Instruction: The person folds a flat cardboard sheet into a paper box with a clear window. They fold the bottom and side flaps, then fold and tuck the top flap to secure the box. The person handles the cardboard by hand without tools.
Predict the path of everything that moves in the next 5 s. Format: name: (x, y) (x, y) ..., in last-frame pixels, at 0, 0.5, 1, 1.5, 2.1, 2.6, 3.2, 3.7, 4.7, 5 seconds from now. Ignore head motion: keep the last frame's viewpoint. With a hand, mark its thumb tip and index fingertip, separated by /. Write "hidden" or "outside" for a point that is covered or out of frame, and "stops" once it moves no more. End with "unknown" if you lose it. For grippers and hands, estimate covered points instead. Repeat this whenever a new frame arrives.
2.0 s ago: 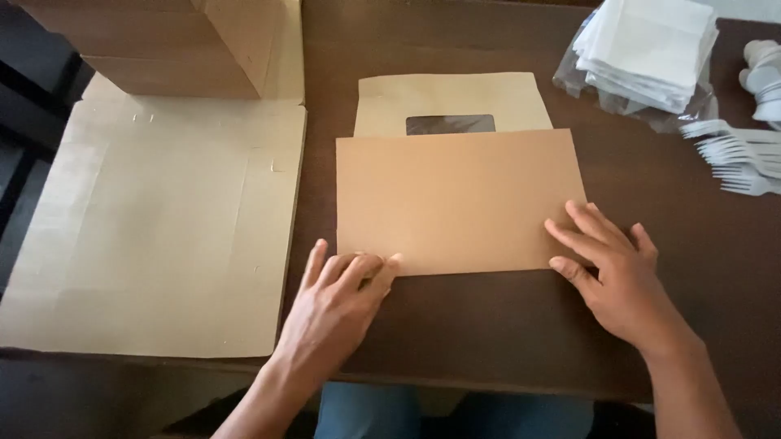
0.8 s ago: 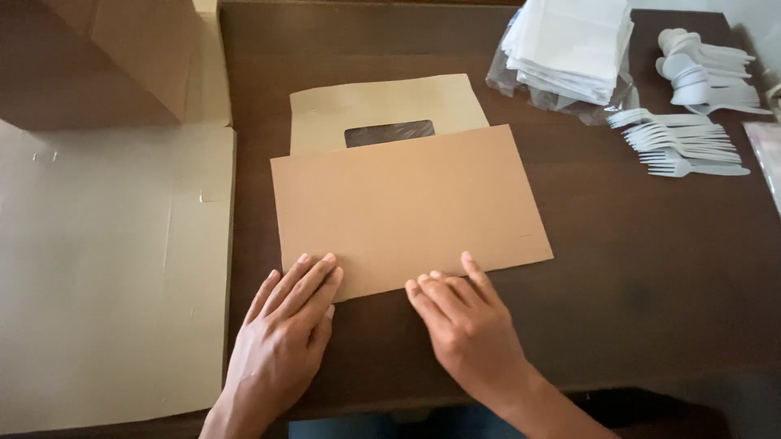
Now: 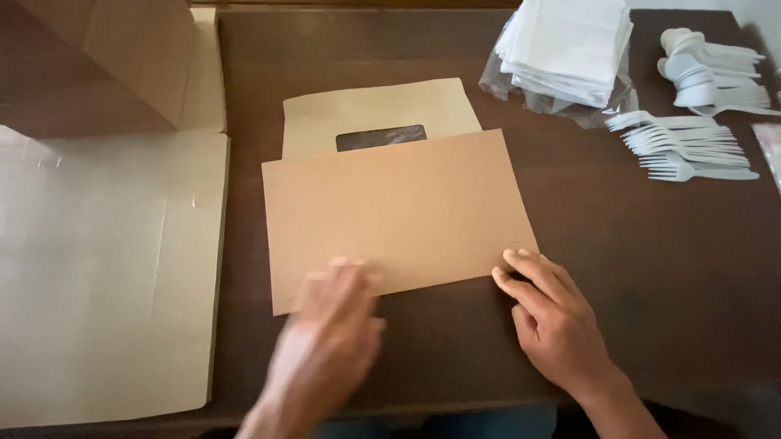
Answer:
left hand: (373, 320)/(374, 290) (502, 321)/(483, 271) (441, 324)/(439, 276) (340, 348)/(341, 293) (322, 337)/(328, 301) (324, 336)/(328, 296) (326, 333)/(331, 294) (326, 333)/(332, 295) (463, 325)/(461, 269) (488, 321)/(477, 266)
right hand: (528, 291)/(498, 272) (527, 294)/(501, 270) (528, 290)/(500, 271) (526, 291)/(500, 272) (398, 316)/(372, 288) (367, 314)/(356, 298) (460, 290)/(446, 282) (555, 280)/(529, 268) (515, 297)/(491, 267) (510, 295)/(486, 271)

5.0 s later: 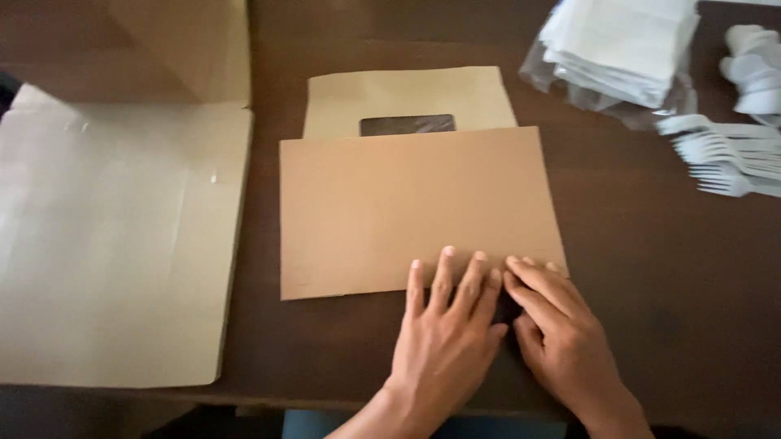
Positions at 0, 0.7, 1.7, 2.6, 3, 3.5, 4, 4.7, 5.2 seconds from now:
brown cardboard box blank with clear window: (416, 185) (410, 186) (393, 187) (409, 183) (409, 182) (413, 185) (412, 186) (394, 190) (398, 193)
left hand: (503, 329)/(497, 271) (374, 330)/(370, 286) (326, 331)/(319, 283) (338, 333)/(325, 279) (358, 335)/(341, 278) (448, 337)/(436, 277) (333, 334)/(336, 291) (316, 334)/(323, 296) (315, 338)/(320, 296)
right hand: (530, 305)/(507, 277) (529, 300)/(505, 277) (327, 320)/(323, 292) (485, 313)/(456, 290) (526, 304)/(497, 282) (527, 305)/(500, 285) (530, 306)/(500, 284) (355, 318)/(352, 294) (411, 317)/(392, 293)

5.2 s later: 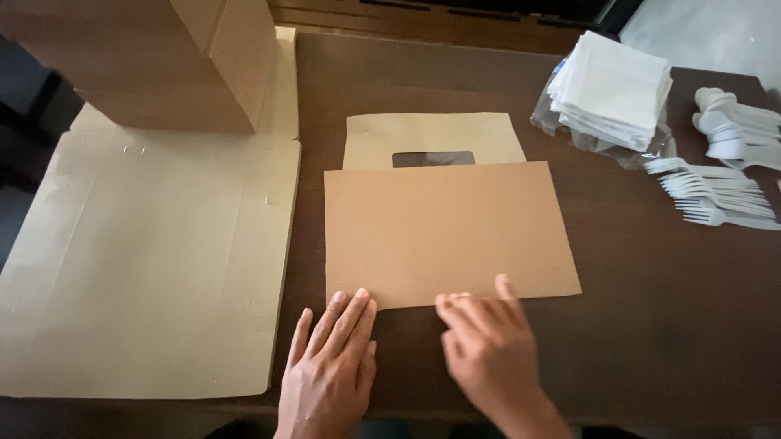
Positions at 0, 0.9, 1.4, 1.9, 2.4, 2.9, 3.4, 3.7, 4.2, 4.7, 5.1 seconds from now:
brown cardboard box blank with clear window: (444, 211) (463, 235) (461, 228) (464, 254) (481, 285) (469, 264) (449, 234) (453, 236) stops
left hand: (369, 343)/(374, 304) (438, 287)/(420, 305) (586, 227)/(589, 185) (556, 215)/(552, 165) (476, 239)/(456, 176) (434, 278)/(389, 220) (423, 251)/(376, 198) (421, 253)/(386, 204) (471, 352)/(474, 308) (487, 333)/(479, 319) (488, 331)/(480, 317)
right hand: (456, 323)/(439, 300) (442, 353)/(451, 313) (396, 329)/(396, 305) (457, 367)/(465, 335) (554, 328)/(577, 272) (510, 189)/(520, 153) (500, 177)/(505, 149) (532, 260)/(524, 245) (522, 338)/(523, 303) (525, 325)/(525, 308) (530, 325)/(527, 312)

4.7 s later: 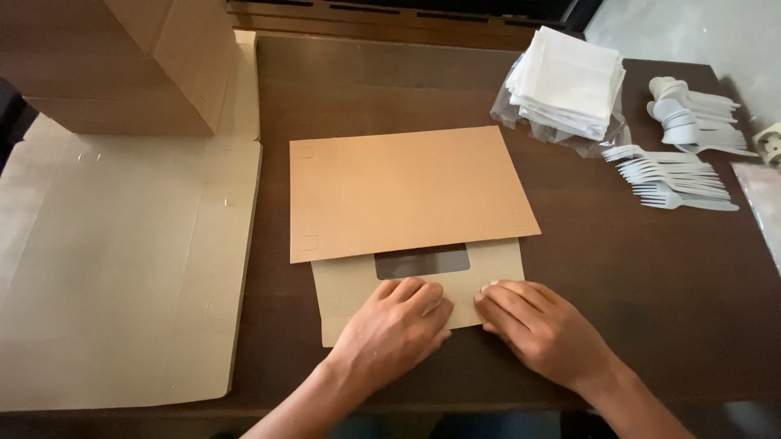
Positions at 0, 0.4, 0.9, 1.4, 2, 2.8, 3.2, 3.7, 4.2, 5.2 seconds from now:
left hand: (447, 326)/(439, 312) (448, 324)/(439, 310) (394, 321)/(392, 323) (401, 323)/(383, 323) (396, 318)/(390, 321) (389, 289)/(388, 301) (378, 287)/(381, 293) (378, 290)/(381, 289) (362, 297)/(394, 280) (419, 353)/(441, 294)
right hand: (482, 315)/(481, 298) (488, 315)/(484, 302) (494, 305)/(485, 303) (498, 310)/(480, 301) (491, 312)/(475, 306) (480, 280)/(481, 288) (480, 277)/(480, 288) (479, 280)/(478, 283) (477, 282)/(482, 273) (476, 282)/(477, 275)

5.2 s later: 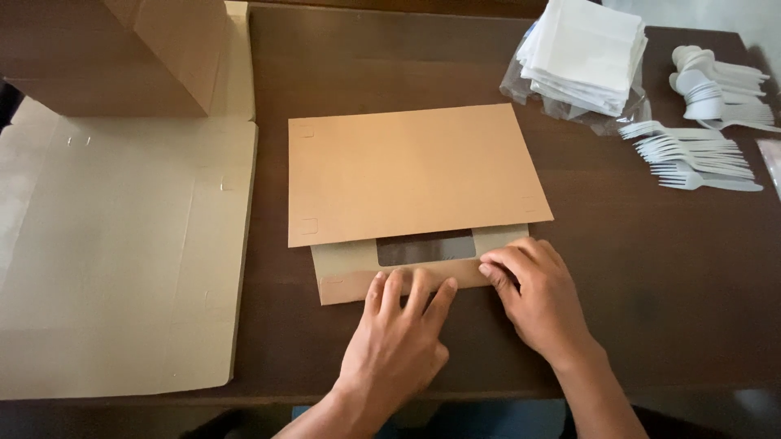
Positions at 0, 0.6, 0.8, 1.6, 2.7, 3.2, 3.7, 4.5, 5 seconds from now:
left hand: (424, 339)/(447, 281) (431, 339)/(448, 281) (428, 338)/(446, 279) (413, 340)/(434, 269) (417, 340)/(440, 271) (425, 344)/(453, 277) (489, 350)/(485, 275) (386, 357)/(393, 288) (335, 353)/(351, 297)
right hand: (483, 267)/(485, 260) (504, 305)/(479, 282) (462, 316)/(449, 288) (450, 312)/(439, 288) (533, 295)/(512, 278) (561, 299)/(535, 272) (533, 309)/(501, 280) (537, 305)/(504, 280) (530, 306)/(503, 282)

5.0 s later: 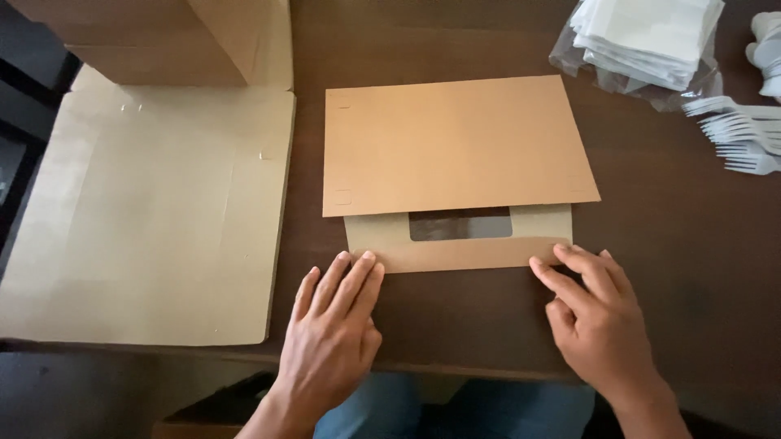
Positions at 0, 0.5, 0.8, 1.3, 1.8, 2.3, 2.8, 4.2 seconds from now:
left hand: (361, 322)/(380, 269) (353, 320)/(370, 260) (350, 311)/(357, 257) (368, 303)/(364, 256) (370, 305)/(365, 256) (463, 335)/(462, 271) (523, 308)/(538, 260) (382, 215)/(391, 168)
right hand: (564, 291)/(537, 264) (424, 297)/(407, 268) (373, 295)/(367, 267) (451, 289)/(437, 269) (547, 282)/(529, 265) (585, 285)/(564, 263) (590, 286)/(565, 267) (509, 294)/(501, 246)

